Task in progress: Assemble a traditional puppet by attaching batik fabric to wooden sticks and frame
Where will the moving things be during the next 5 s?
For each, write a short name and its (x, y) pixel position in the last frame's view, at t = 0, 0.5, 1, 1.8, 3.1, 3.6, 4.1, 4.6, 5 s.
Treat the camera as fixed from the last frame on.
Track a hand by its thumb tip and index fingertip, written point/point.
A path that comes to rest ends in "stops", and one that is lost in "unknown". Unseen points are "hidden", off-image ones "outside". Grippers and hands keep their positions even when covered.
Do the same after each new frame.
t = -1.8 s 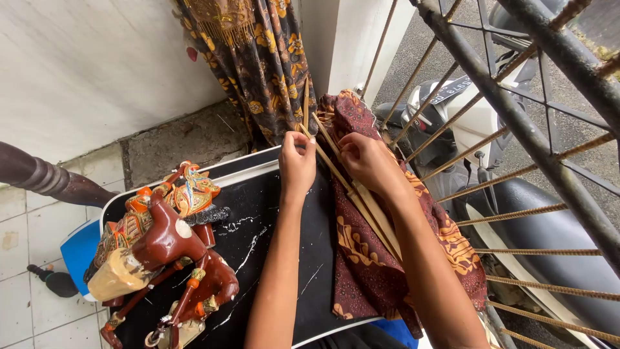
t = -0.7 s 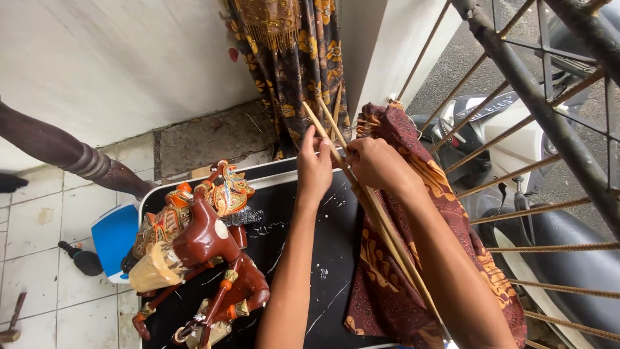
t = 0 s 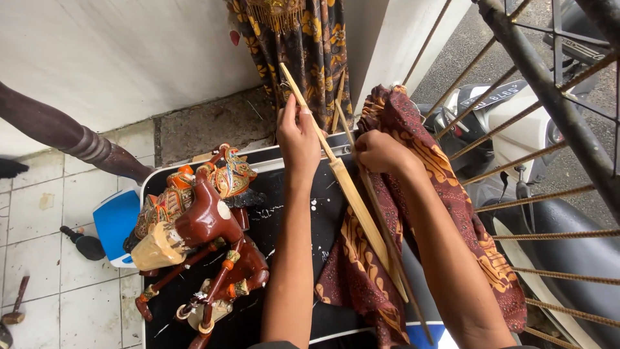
pale wooden stick with thick tapered handle: (349, 188) (362, 198) (349, 205) (330, 220) (334, 237) stops
darker wooden stick with flat handle: (380, 215) (403, 225) (398, 245) (348, 225) (353, 244) stops
maroon and orange batik cloth: (450, 199) (450, 199) (450, 199) (450, 199) (427, 195) (429, 169) (389, 165) (384, 175) (372, 172)
left hand: (304, 110)/(293, 94) (311, 105)/(301, 90) (307, 87)/(305, 67) (313, 129)/(311, 118) (407, 118)/(397, 106) (381, 93)/(378, 86) (323, 93)/(322, 67) (323, 128)/(328, 114) (280, 123)/(269, 108)
right hand: (358, 159)/(353, 156) (367, 176)/(371, 177) (372, 179)/(375, 184) (338, 157)/(337, 156) (421, 137)/(425, 125) (437, 101)/(435, 88) (377, 109)/(378, 86) (384, 123)/(379, 96) (361, 151)/(366, 115)

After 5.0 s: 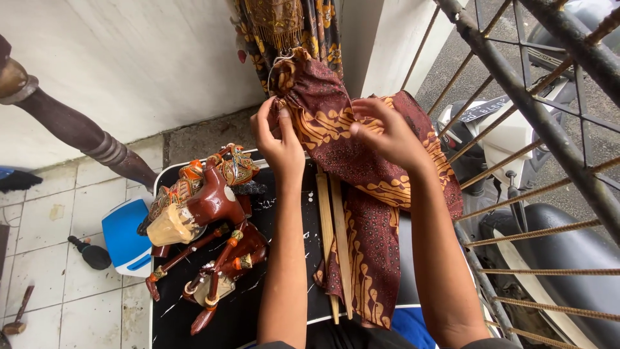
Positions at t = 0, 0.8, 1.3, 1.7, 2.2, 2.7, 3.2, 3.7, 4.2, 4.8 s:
maroon and orange batik cloth: (360, 155) (369, 163) (366, 157) (367, 158) (357, 153) (351, 163) (340, 147) (331, 142) (330, 142) (340, 139)
left hand: (281, 110)/(271, 97) (295, 130)/(293, 109) (282, 124)/(282, 104) (320, 117)/(292, 96) (296, 130)/(298, 101) (377, 174)/(343, 138) (319, 137)/(324, 131) (306, 128)/(309, 118) (305, 120)/(319, 119) (320, 146)/(324, 128)
right hand: (348, 133)/(352, 104) (336, 150)/(327, 139) (388, 128)/(397, 108) (376, 125)/(380, 115) (390, 111)/(392, 100) (362, 130)/(376, 134) (350, 139)/(359, 135) (346, 156)/(352, 147) (362, 127)/(350, 120) (375, 110)/(372, 115)

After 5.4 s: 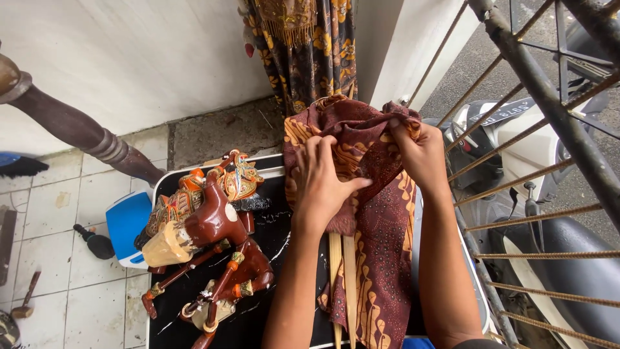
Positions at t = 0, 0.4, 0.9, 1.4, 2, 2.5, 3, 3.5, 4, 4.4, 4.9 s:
maroon and orange batik cloth: (355, 155) (352, 156) (351, 164) (362, 170) (359, 168) (359, 175) (363, 170) (361, 163) (365, 149) (364, 156) (356, 169)
left hand: (369, 187)/(336, 144) (316, 148)/(321, 150) (322, 159)/(332, 158) (351, 155)/(324, 141) (333, 147)/(334, 144) (326, 145)/(319, 137) (353, 184)/(328, 161) (299, 135)/(309, 135) (343, 166)/(324, 144) (338, 152)/(334, 137) (317, 147)/(319, 139)
right hand: (392, 122)/(388, 142) (387, 149)/(387, 142) (384, 148)/(373, 150) (383, 160)/(394, 127) (369, 174)/(373, 146) (404, 132)/(396, 127) (383, 138)/(384, 139) (394, 134)/(394, 133) (402, 125)/(400, 124) (380, 149)/(378, 138) (374, 164)/(374, 138)

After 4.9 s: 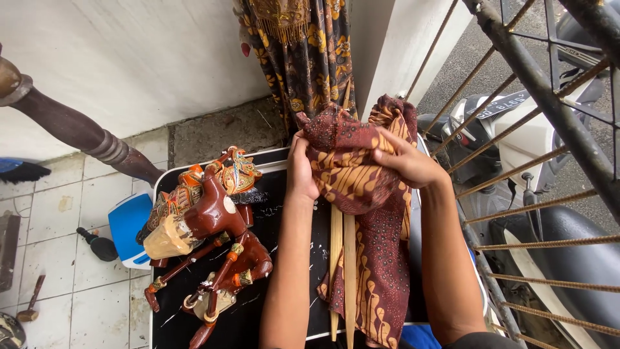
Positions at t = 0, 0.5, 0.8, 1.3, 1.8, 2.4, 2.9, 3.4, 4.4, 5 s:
maroon and orange batik cloth: (351, 158) (357, 165) (359, 157) (360, 152) (360, 165) (366, 163) (356, 164) (357, 171) (353, 159) (360, 145)
left hand: (311, 138)/(313, 130) (333, 133)/(321, 127) (348, 163)/(323, 136) (329, 133)/(325, 121) (321, 137)/(327, 131) (364, 162)/(336, 136) (318, 134)/(324, 131) (338, 140)/(346, 140) (310, 135)/(310, 137) (342, 135)/(318, 124)
right hand: (367, 152)/(368, 128) (361, 142)/(360, 137) (388, 122)/(384, 108) (382, 126)/(372, 101) (393, 122)/(382, 119) (387, 122)/(387, 123) (372, 132)/(369, 122) (353, 159)/(352, 113) (399, 137)/(393, 120) (399, 131)/(398, 112)

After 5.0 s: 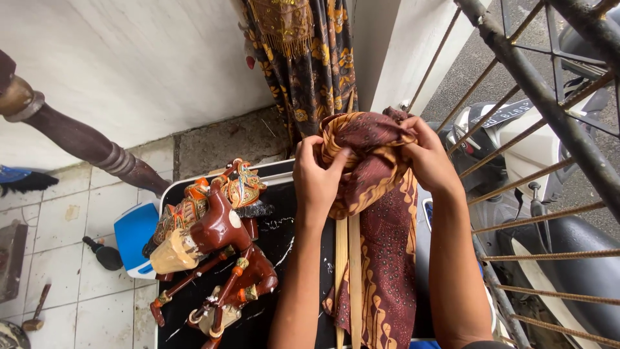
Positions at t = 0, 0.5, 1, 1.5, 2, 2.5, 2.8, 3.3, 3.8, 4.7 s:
maroon and orange batik cloth: (364, 162) (358, 168) (357, 166) (359, 176) (353, 169) (367, 144) (361, 150) (367, 143) (362, 154) (359, 152)
left hand: (346, 153)/(322, 142) (329, 144)/(330, 139) (326, 143)/(324, 139) (318, 140)/(331, 141) (325, 141)/(325, 128) (335, 141)/(329, 138) (319, 142)/(318, 135) (319, 149)/(313, 134) (319, 137)/(318, 133) (312, 141)/(317, 140)
right hand: (403, 148)/(401, 129) (386, 139)/(381, 137) (373, 160)/(370, 136) (393, 147)/(378, 148) (360, 179)/(362, 132) (394, 130)/(391, 121) (398, 133)/(388, 121) (392, 132)/(391, 116) (397, 135)/(391, 123) (399, 125)/(401, 113)

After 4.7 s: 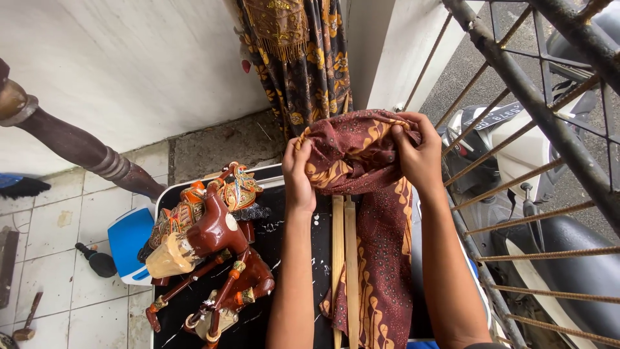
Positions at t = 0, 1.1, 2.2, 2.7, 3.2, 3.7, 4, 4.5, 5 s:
maroon and orange batik cloth: (355, 152) (358, 161) (357, 172) (358, 166) (357, 163) (357, 168) (360, 169) (361, 178) (365, 185)
left hand: (308, 141)/(313, 140) (328, 148)/(317, 135) (330, 160)/(311, 140) (341, 164)/(317, 133) (334, 153)/(320, 130) (347, 154)/(311, 133) (332, 167)/(326, 137) (337, 155)/(324, 141) (346, 163)/(325, 133)
right hand: (393, 125)/(395, 114) (383, 137)/(385, 143) (367, 170)/(372, 140) (363, 171)/(368, 120) (368, 148)/(368, 125) (360, 171)/(354, 168) (363, 166)/(379, 123) (368, 165)/(370, 132) (364, 180)/(380, 116)

